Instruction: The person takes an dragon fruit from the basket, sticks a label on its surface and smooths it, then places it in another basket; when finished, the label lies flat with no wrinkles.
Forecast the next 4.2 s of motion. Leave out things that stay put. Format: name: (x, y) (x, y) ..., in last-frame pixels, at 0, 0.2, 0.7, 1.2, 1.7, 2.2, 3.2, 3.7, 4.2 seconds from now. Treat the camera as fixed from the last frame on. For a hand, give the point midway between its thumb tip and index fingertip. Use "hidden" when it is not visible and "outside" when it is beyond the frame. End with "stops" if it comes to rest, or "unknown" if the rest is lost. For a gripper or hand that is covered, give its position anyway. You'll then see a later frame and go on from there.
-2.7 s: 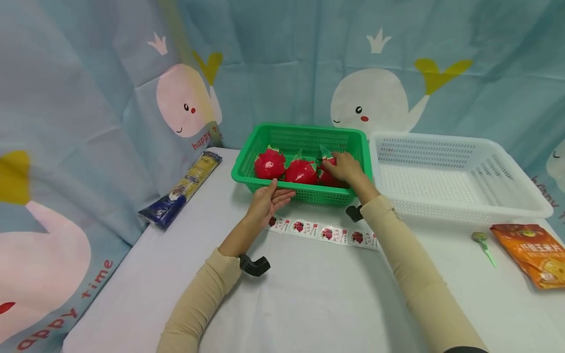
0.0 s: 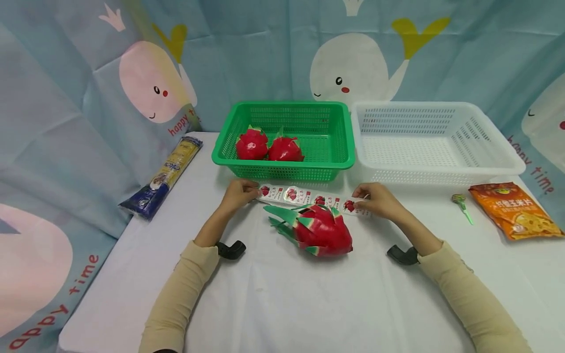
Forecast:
white label backing strip: (313, 199) (314, 198) (331, 193) (331, 193) (325, 192) (321, 200) stops
dragon fruit sticker label: (271, 192) (273, 189) (302, 176) (307, 181) (312, 176) (326, 181) (343, 237) (337, 230) (332, 219)
dragon fruit sticker label: (298, 195) (300, 195) (323, 187) (325, 189) (327, 191) (305, 197) stops
dragon fruit sticker label: (326, 202) (330, 202) (338, 199) (341, 202) (344, 205) (338, 201) stops
left hand: (253, 189) (256, 186) (284, 172) (294, 168) (278, 172) (277, 176) (326, 234) (329, 225) (320, 216)
right hand: (351, 204) (355, 204) (317, 170) (301, 172) (308, 168) (320, 171) (347, 231) (337, 222) (328, 213)

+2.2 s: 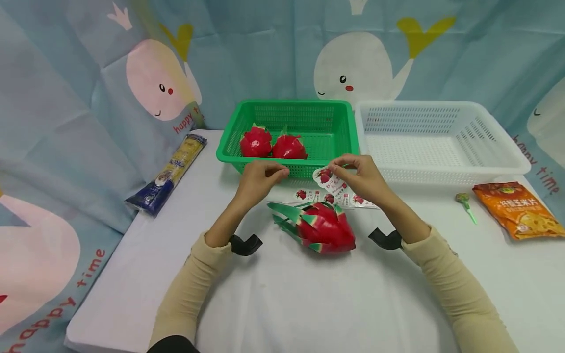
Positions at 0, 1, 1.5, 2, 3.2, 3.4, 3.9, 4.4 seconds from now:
dragon fruit sticker label: (329, 178) (346, 234) (340, 227) (335, 216) (334, 215) (333, 216) (333, 215) (335, 221)
left hand: (280, 174) (328, 231) (332, 223) (323, 213) (322, 217) stops
right hand: (323, 169) (350, 228) (340, 220) (331, 211) (335, 215) (332, 215) (330, 214) (338, 208)

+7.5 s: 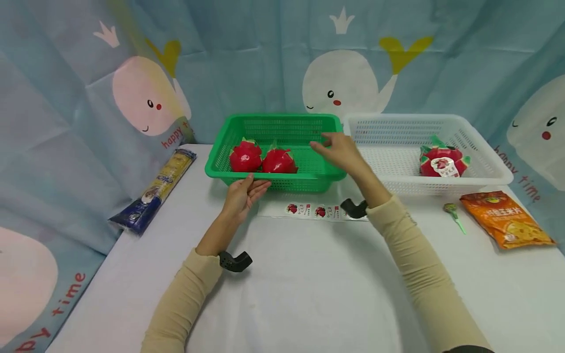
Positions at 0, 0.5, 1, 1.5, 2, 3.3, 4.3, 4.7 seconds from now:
red dragon fruit with long green leaves: (279, 163) (275, 158) (288, 156) (305, 146) (306, 241) (303, 237) stops
white label backing strip: (313, 211) (313, 211) (313, 211) (313, 211) (313, 211) (311, 210) (309, 198) (306, 196)
dragon fruit sticker label: (298, 209) (298, 209) (298, 209) (298, 209) (298, 209) (297, 208) (319, 199) (319, 199)
left hand: (249, 175) (240, 173) (239, 174) (239, 174) (239, 173) (255, 197) (277, 184) (273, 188)
right hand: (314, 138) (271, 152) (282, 149) (302, 143) (303, 240) (336, 211) (310, 193) (316, 193)

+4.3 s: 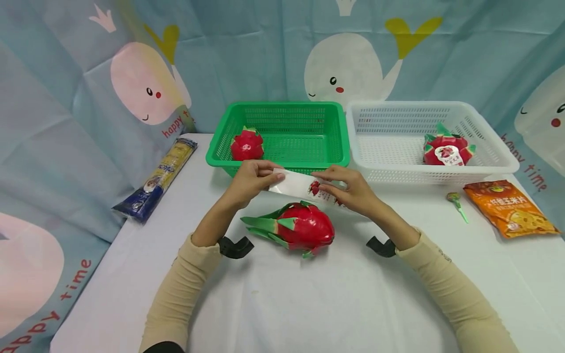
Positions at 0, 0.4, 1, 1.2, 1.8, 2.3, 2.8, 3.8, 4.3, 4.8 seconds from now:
dragon fruit sticker label: (320, 189) (321, 189) (333, 183) (328, 186) (316, 189) (320, 223) (322, 222) (315, 222) stops
left hand: (278, 174) (274, 178) (256, 188) (274, 183) (300, 184) (302, 226) (311, 224) (305, 221) stops
right hand: (312, 183) (318, 183) (327, 174) (320, 177) (324, 186) (326, 212) (322, 213) (314, 217) (309, 218) (317, 219)

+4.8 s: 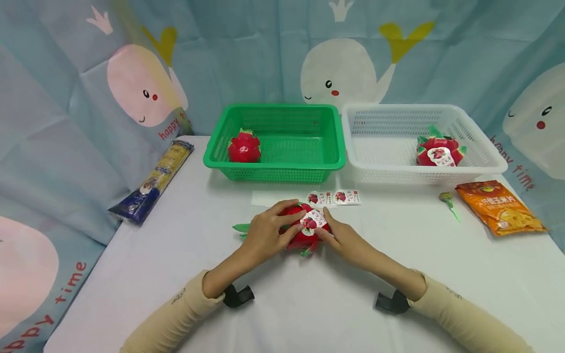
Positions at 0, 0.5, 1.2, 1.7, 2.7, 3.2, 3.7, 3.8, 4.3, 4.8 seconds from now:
red dragon fruit with long green leaves: (302, 227) (298, 229) (299, 229) (305, 227) (397, 151) stops
red dragon fruit with light green stem: (244, 148) (244, 148) (244, 148) (244, 148) (244, 148) (244, 148) (244, 148) (244, 148) (270, 149) (275, 150)
dragon fruit sticker label: (313, 222) (311, 224) (311, 231) (319, 229) (402, 160) (405, 157) stops
left hand: (299, 221) (288, 214) (235, 167) (235, 167) (234, 167) (241, 170) (225, 140) (226, 141) (258, 143) (263, 150)
right hand: (314, 219) (314, 220) (272, 227) (281, 222) (390, 137) (397, 132) (389, 181) (392, 182) (438, 164) (434, 162)

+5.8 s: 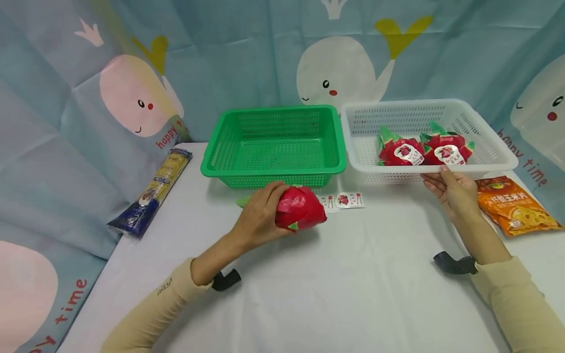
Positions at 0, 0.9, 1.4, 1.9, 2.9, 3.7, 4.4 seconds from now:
red dragon fruit with light green stem: (296, 208) (300, 239) stops
white label backing strip: (324, 202) (324, 202) (305, 207) (305, 208) (310, 202) (303, 211) (303, 211)
dragon fruit sticker label: (328, 202) (328, 202) (321, 207) (322, 208) (330, 207) (339, 208) (310, 213)
left hand: (286, 210) (290, 242) (269, 212) (248, 197) (257, 190) unknown
right hand: (437, 162) (346, 196) (329, 201) (331, 202) (322, 201) (331, 195) (321, 209)

